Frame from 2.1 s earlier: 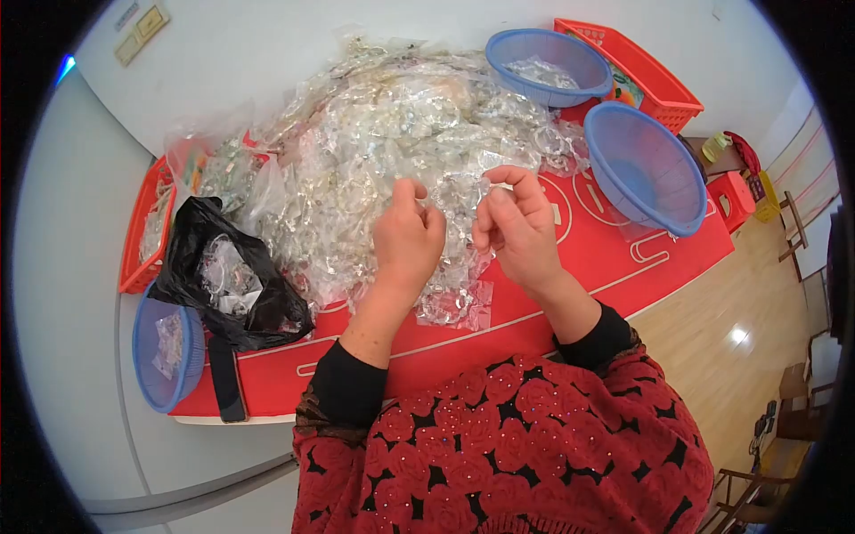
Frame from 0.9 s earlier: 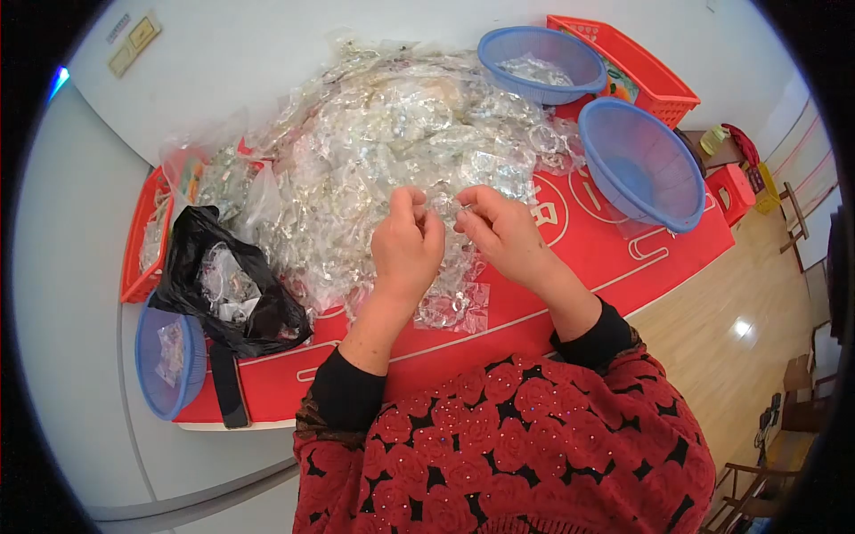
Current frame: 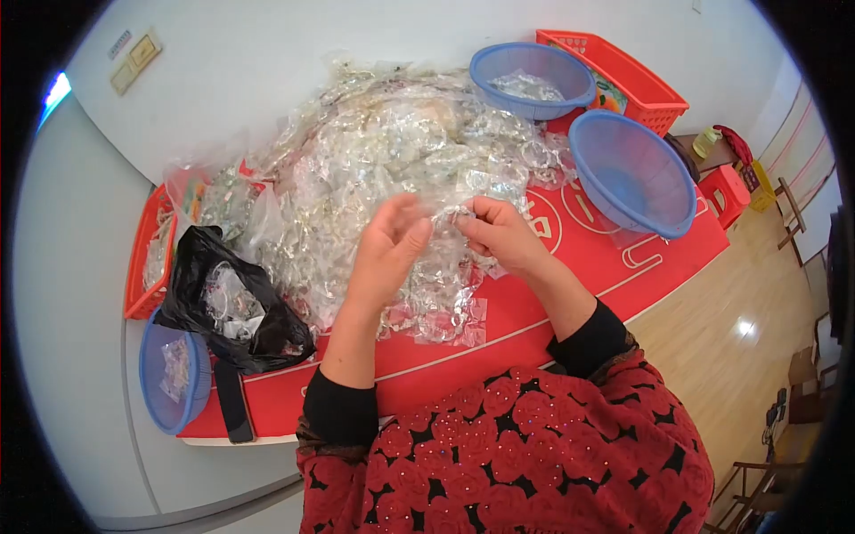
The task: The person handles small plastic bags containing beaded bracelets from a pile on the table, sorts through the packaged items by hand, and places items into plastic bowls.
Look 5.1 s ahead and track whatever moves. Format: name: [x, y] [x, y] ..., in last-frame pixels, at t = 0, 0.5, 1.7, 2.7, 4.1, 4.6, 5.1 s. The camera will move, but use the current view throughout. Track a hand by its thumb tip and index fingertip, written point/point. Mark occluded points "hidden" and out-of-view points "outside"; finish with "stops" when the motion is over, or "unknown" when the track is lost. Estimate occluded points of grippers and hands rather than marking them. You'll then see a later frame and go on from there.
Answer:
beaded bracelet in clear plastic bag: [445, 227] [448, 235] [434, 256] [435, 256] [436, 263] [440, 269] [443, 269]
left hand: [420, 216]/[416, 200] [425, 224]/[440, 216] [399, 243]/[419, 232] [404, 250]/[418, 233] [414, 255]/[426, 239] [410, 251]/[429, 243] [414, 254]/[434, 245]
right hand: [457, 222]/[454, 223] [463, 220]/[459, 211] [462, 228]/[454, 221] [455, 232]/[449, 218] [448, 244]/[438, 237] [451, 250]/[443, 241] [452, 248]/[446, 245]

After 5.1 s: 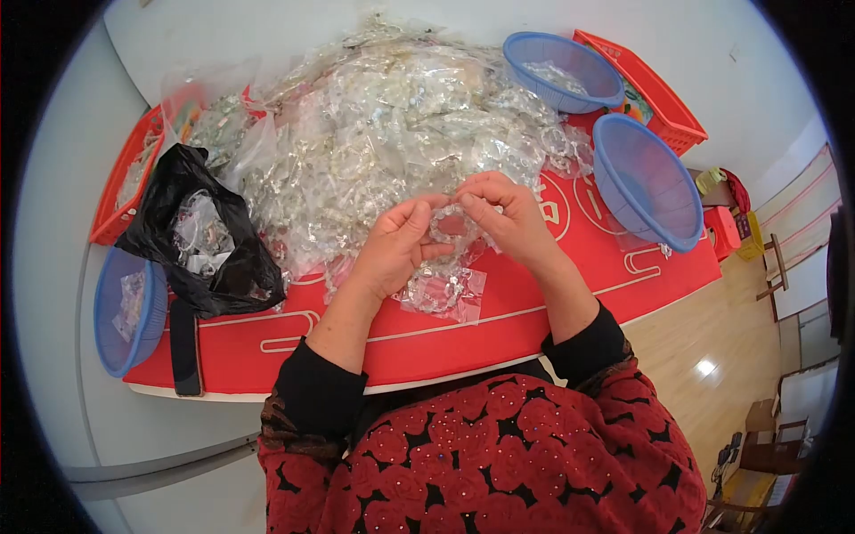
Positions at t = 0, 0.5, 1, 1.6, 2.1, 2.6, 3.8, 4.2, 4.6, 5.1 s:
beaded bracelet in clear plastic bag: [452, 227] [446, 228] [441, 227] [435, 221] [439, 221] [443, 225] [440, 205] stops
left hand: [423, 203]/[445, 200] [419, 200]/[442, 194] [419, 202]/[436, 192] [407, 198]/[423, 188] [408, 199]/[418, 190] [415, 200]/[430, 196] [444, 224]/[442, 223] [440, 216]/[430, 225] [437, 215]/[435, 223] [429, 212]/[437, 221]
right hand: [467, 204]/[460, 200] [462, 213]/[455, 199] [464, 217]/[461, 200] [463, 212]/[460, 194] [472, 200]/[466, 195] [472, 195]/[464, 197] [479, 185]/[467, 189] [478, 187]/[468, 188] [482, 184]/[471, 183] [484, 184]/[474, 187]

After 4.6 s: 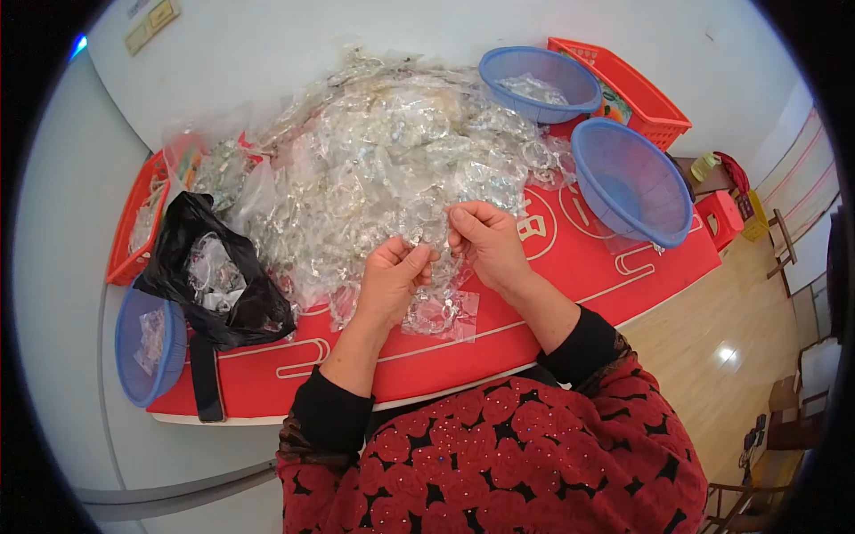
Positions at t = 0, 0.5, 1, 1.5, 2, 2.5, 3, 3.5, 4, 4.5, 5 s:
beaded bracelet in clear plastic bag: [427, 226] [431, 230] [430, 232] [446, 231] [630, 75] [540, 75] hidden hidden hidden hidden hidden
left hand: [422, 244]/[421, 251] [415, 242]/[423, 249] [397, 236]/[411, 236] [413, 242]/[416, 230] [397, 242]/[419, 238] [397, 242]/[416, 240] [391, 240]/[412, 238] [379, 244]/[403, 244] [228, 403]/[222, 395] unknown
right hand: [459, 211]/[450, 211] [461, 211]/[453, 215] [459, 213]/[453, 217] [478, 213]/[472, 216] [651, 79]/[646, 81] [593, 73]/[588, 69] outside unknown

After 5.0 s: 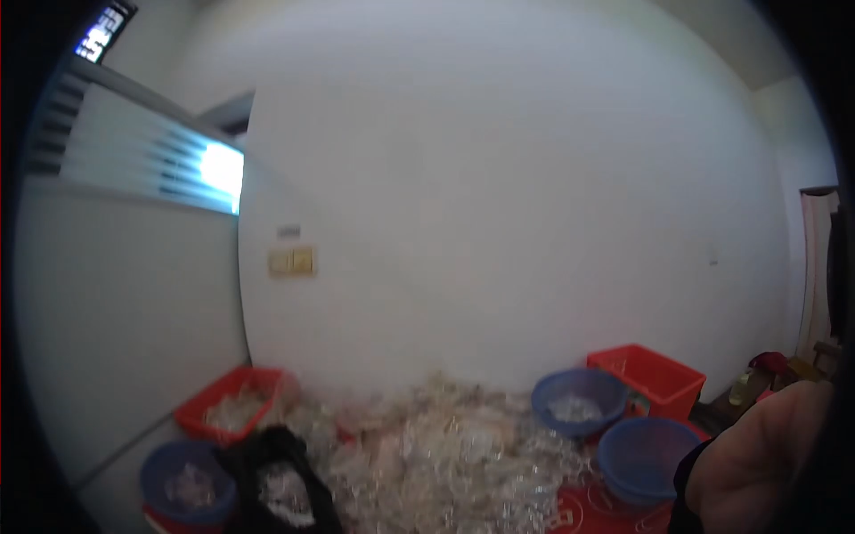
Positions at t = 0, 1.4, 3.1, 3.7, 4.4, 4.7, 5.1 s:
right hand: [733, 508]/[694, 524] [562, 491]/[560, 481] outside outside outside outside [505, 498]/[509, 488]

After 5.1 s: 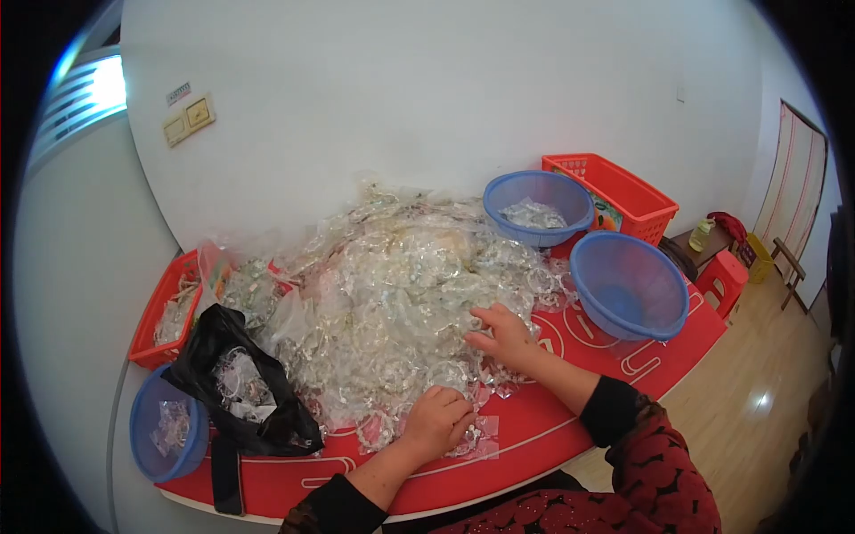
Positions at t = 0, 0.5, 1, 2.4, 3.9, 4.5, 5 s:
pale bracelet in clear plastic bag: [464, 324] [451, 360] [457, 382] [433, 383] [437, 367] [180, 306] [198, 301]
left hand: [471, 416]/[468, 412] [434, 385]/[433, 375] [446, 395]/[448, 395] [401, 370]/[416, 381] [428, 387]/[427, 395] [191, 319]/[197, 326] [397, 484]/[429, 475]
right hand: [475, 333]/[477, 319] [471, 356]/[471, 354] [474, 354]/[470, 367] [460, 381]/[460, 386] [465, 368]/[464, 375] [466, 362]/[461, 371] [463, 372]/[466, 384]

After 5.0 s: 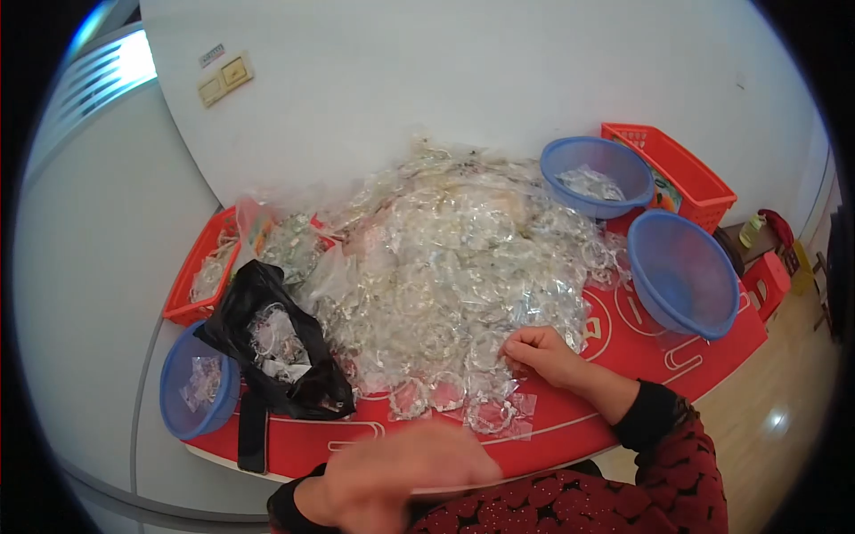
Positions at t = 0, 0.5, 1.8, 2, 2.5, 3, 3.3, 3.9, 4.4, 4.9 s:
beaded bracelet in clear plastic bag: hidden hidden [440, 280] [467, 329] [493, 326] [495, 348] [534, 327] [501, 349] [494, 365] [491, 365]

